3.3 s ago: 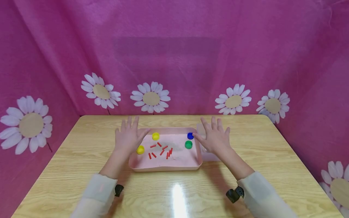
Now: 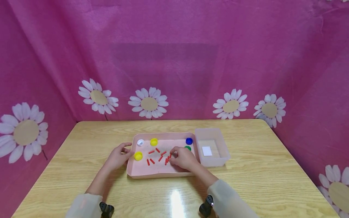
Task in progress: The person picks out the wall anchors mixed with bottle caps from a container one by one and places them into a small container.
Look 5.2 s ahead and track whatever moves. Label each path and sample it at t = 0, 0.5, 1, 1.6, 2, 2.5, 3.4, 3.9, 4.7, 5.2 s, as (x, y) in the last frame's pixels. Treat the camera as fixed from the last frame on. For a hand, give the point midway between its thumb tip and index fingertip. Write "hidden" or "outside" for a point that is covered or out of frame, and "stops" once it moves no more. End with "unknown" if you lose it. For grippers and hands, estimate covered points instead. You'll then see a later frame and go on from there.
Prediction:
red wall anchor: (170, 156) (171, 151) (182, 142) (195, 135) (200, 135) (200, 138) (200, 144) stops
right hand: (172, 155) (173, 150) (183, 141) (196, 133) (201, 134) (201, 137) (202, 137) (199, 135) (184, 142) (175, 148)

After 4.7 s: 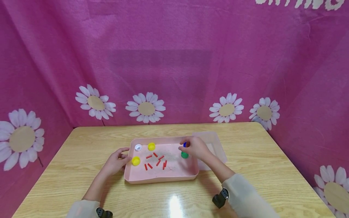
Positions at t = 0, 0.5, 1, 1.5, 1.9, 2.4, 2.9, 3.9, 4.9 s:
red wall anchor: (166, 163) (166, 163) (166, 163) (166, 163) (166, 163) (168, 159) (172, 156) (180, 148) (197, 142)
right hand: (182, 145) (173, 152) (169, 160) (167, 162) (167, 161) (169, 158) (173, 155) (180, 148) (197, 141)

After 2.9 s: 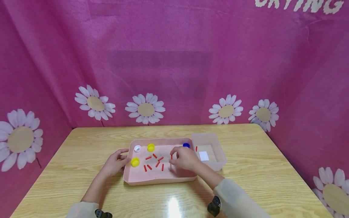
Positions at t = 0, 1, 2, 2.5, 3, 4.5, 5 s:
red wall anchor: (171, 157) (179, 149) (196, 143) (202, 143) (201, 145) hidden hidden
right hand: (172, 156) (180, 149) (196, 142) (201, 143) (201, 145) (193, 143) (188, 145)

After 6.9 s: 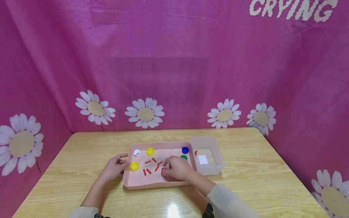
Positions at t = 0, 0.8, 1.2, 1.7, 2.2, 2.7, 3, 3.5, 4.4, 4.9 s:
red wall anchor: (162, 171) (162, 169) (163, 166) (167, 160) (175, 156) (182, 152) (186, 151) (192, 149) (198, 149) (198, 152)
right hand: (166, 167) (163, 168) (165, 164) (169, 159) (177, 155) (183, 152) (186, 150) (193, 149) (198, 149) (199, 151)

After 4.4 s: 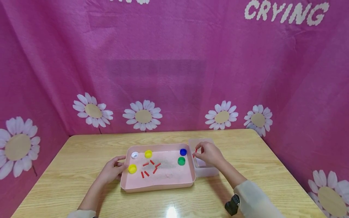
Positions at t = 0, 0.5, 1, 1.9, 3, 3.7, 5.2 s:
red wall anchor: (196, 151) (196, 153) (195, 158) stops
right hand: (196, 150) (197, 152) (198, 151) (192, 146) (173, 152) (164, 160) (161, 164)

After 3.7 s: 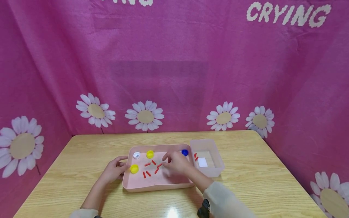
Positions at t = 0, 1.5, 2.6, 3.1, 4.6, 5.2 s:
red wall anchor: (159, 166) (160, 165) (164, 162) (168, 159) (191, 151) (201, 149)
right hand: (166, 160) (163, 164) (168, 161) (172, 158) (192, 150) (203, 149)

